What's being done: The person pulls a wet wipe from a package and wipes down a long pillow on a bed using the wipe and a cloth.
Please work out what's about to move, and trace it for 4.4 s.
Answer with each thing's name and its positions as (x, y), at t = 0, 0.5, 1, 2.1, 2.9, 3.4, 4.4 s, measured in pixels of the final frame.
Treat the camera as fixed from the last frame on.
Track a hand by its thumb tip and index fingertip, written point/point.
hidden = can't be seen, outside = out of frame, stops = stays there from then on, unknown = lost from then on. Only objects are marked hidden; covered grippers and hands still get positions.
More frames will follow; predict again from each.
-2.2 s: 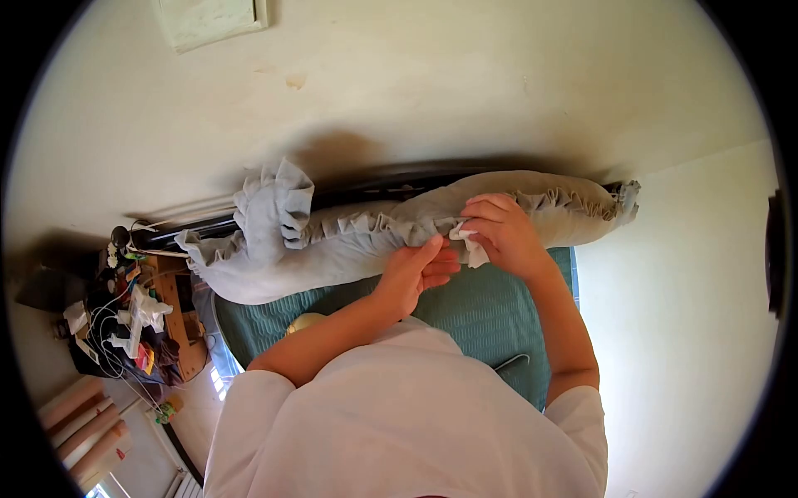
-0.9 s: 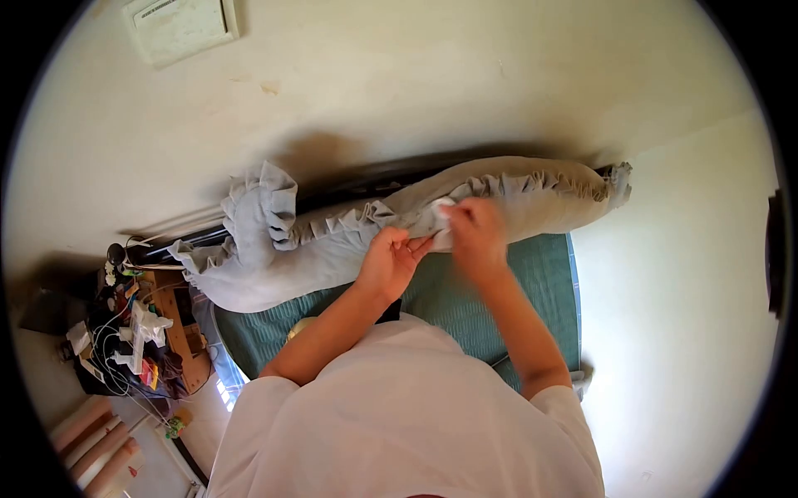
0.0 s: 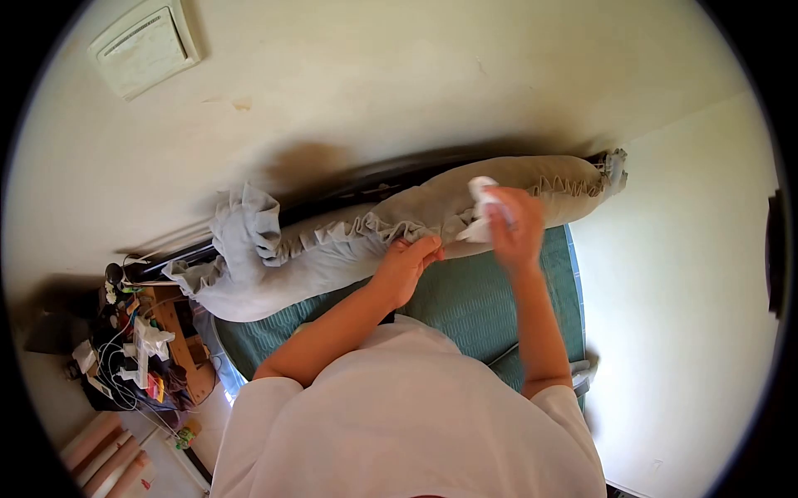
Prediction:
white wet wipe: (480, 208) (446, 234) (476, 219) (481, 206) (531, 202) (496, 150) (546, 215)
long gray ruffled pillow: (401, 227) (410, 228) (409, 227) (427, 218) (438, 220) (461, 220) (491, 218)
left hand: (431, 236)/(435, 247) (422, 236)/(417, 250) (422, 238)/(419, 256) (454, 223)/(456, 241) (457, 228)/(457, 243) (481, 156)/(504, 136) (536, 210)/(554, 215)
right hand: (497, 207)/(492, 194) (469, 229)/(462, 217) (480, 222)/(477, 207) (492, 213)/(486, 196) (526, 209)/(529, 196) (528, 199)/(520, 203) (516, 237)/(514, 230)

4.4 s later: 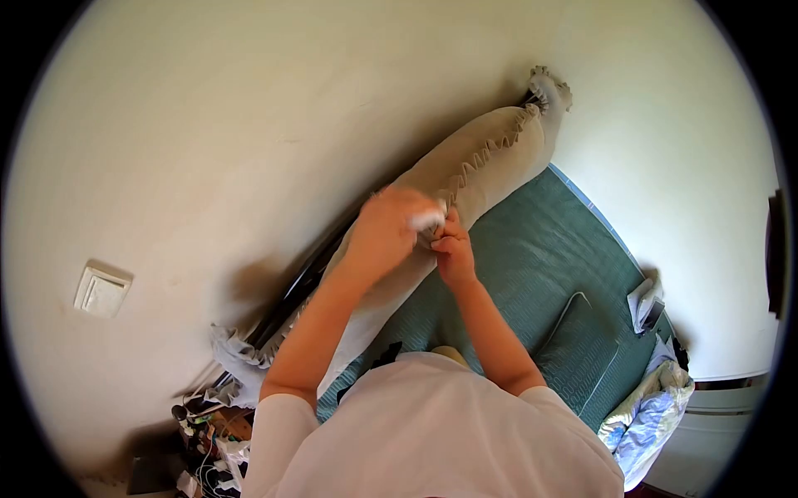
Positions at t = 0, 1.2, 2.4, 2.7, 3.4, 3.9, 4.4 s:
white wet wipe: (430, 218) (445, 185) (348, 282) (437, 248) (394, 214) (357, 286) (420, 204)
long gray ruffled pillow: (405, 243) (428, 220) (429, 249) (425, 258) (360, 288) (350, 305) (349, 308)
left hand: (416, 221)/(438, 212) (439, 189)/(449, 177) (347, 269)/(360, 268) (411, 243)/(429, 230) (383, 311)/(374, 297) (389, 330)/(388, 331) (403, 337)/(396, 342)
right hand: (438, 244)/(433, 239) (476, 185)/(475, 193) (509, 215)/(508, 225) (505, 211)/(504, 220) (411, 210)/(401, 203) (381, 267)/(369, 270) (424, 210)/(412, 210)

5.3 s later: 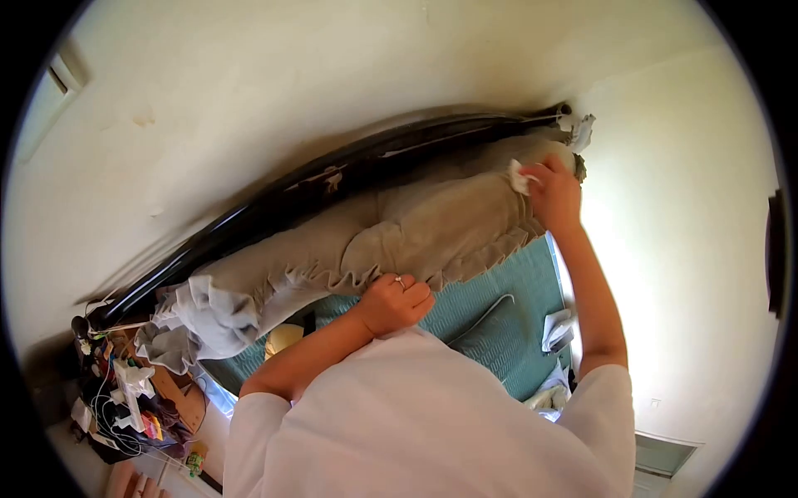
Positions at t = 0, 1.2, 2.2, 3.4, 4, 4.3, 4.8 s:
white wet wipe: (519, 177) (491, 183) (453, 244) (571, 202) (491, 191) (518, 206) (566, 209)
long gray ruffled pillow: (387, 243) (372, 252) (391, 250) (453, 242) (454, 221) (466, 228) (492, 229)
left hand: (418, 299)/(414, 305) (392, 296)/(399, 293) (386, 299)/(386, 304) (453, 223)/(452, 217) (477, 206)/(483, 207) (489, 205)/(499, 203) (511, 200)/(521, 181)
right hand: (523, 188)/(517, 184) (479, 207)/(479, 203) (491, 234)/(487, 228) (567, 209)/(568, 196) (504, 209)/(511, 190) (523, 211)/(525, 197) (564, 218)/(575, 202)

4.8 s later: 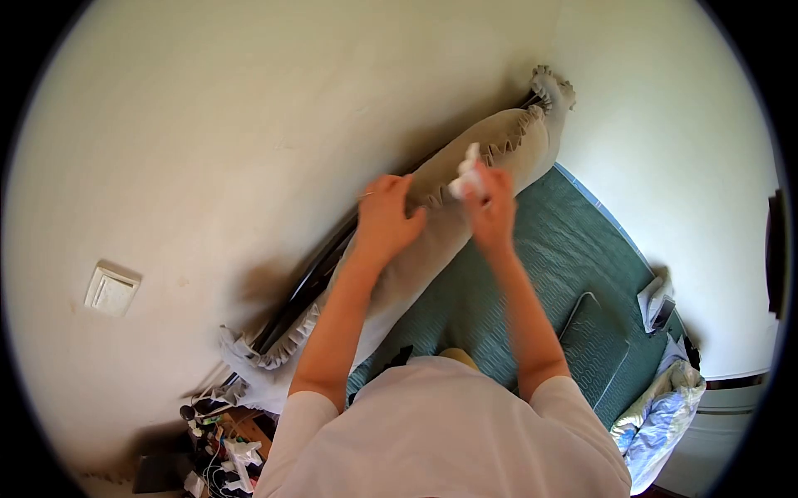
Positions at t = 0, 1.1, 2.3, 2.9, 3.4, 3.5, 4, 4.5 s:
white wet wipe: (468, 174) (464, 164) (361, 227) (359, 197) (354, 207) (365, 183) (345, 260) (342, 260)
long gray ruffled pillow: (409, 237) (416, 225) (374, 262) (335, 305) (326, 312) (333, 305) (333, 299) (357, 284)
left hand: (406, 205)/(408, 183) (391, 184)/(395, 179) (352, 232)/(349, 226) (349, 219)/(349, 216) (330, 238)/(315, 224) (326, 257)/(308, 238) (323, 262)/(332, 271) (308, 263)/(318, 271)
right hand: (472, 184)/(472, 161) (461, 179)/(459, 157) (374, 219)/(362, 207) (361, 202)/(354, 193) (360, 209)/(352, 199) (364, 192)/(363, 186) (353, 252)/(336, 244) (345, 240)/(335, 232)

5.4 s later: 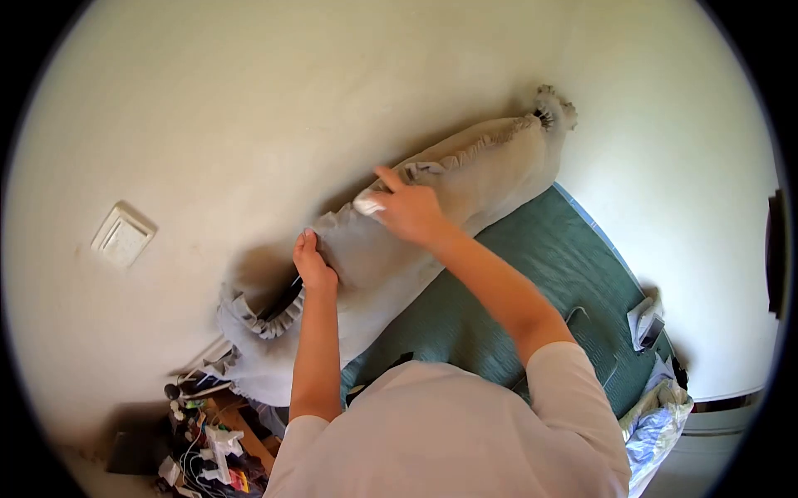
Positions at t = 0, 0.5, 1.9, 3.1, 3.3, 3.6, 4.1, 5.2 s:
white wet wipe: (368, 203) (377, 191) (371, 199) (377, 177) (473, 140) (435, 172) (414, 181) (413, 142)
long gray ruffled pillow: (393, 243) (364, 251) (375, 250) (387, 240) (390, 232) (406, 229) (398, 228) (359, 263)
left hand: (310, 229)/(316, 230) (307, 235)/(315, 239) (372, 200)/(381, 193) (365, 197)/(378, 196) (373, 192)/(376, 188) (410, 178)/(413, 170) (408, 174)/(412, 165) (314, 254)/(305, 245)
right hand: (392, 199)/(384, 188) (396, 195)/(389, 180) (379, 209)/(372, 194) (394, 183)/(390, 172) (470, 147)/(477, 137) (443, 180)/(448, 163) (430, 181)/(426, 159) (411, 141)/(408, 139)

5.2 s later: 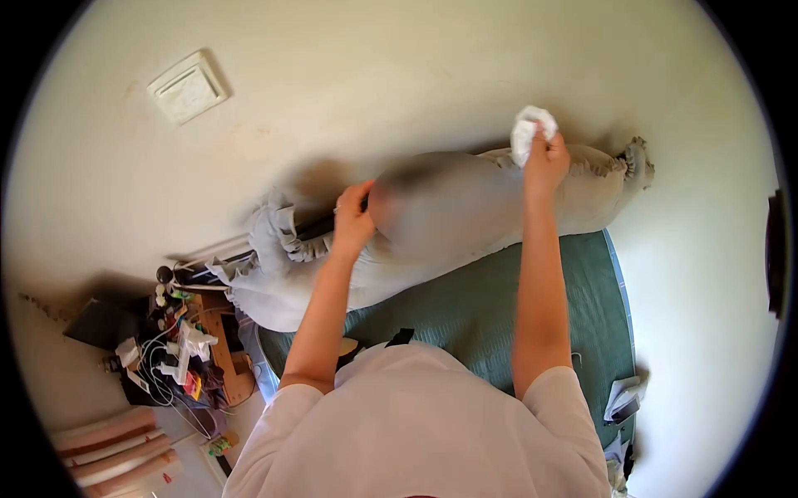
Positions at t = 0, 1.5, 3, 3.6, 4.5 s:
white wet wipe: (530, 132) (443, 153) (411, 180) (395, 162) (395, 194)
long gray ruffled pillow: (426, 222) (390, 246) (387, 236) (408, 227) (451, 210)
left hand: (385, 193)/(379, 180) (413, 182)/(413, 184) (365, 193)/(367, 204) (363, 192)/(369, 202) (380, 181)/(383, 181)
right hand: (529, 130)/(525, 126) (450, 162)/(449, 146) (413, 182)/(411, 176) (410, 166)/(407, 157) (415, 199)/(418, 196)

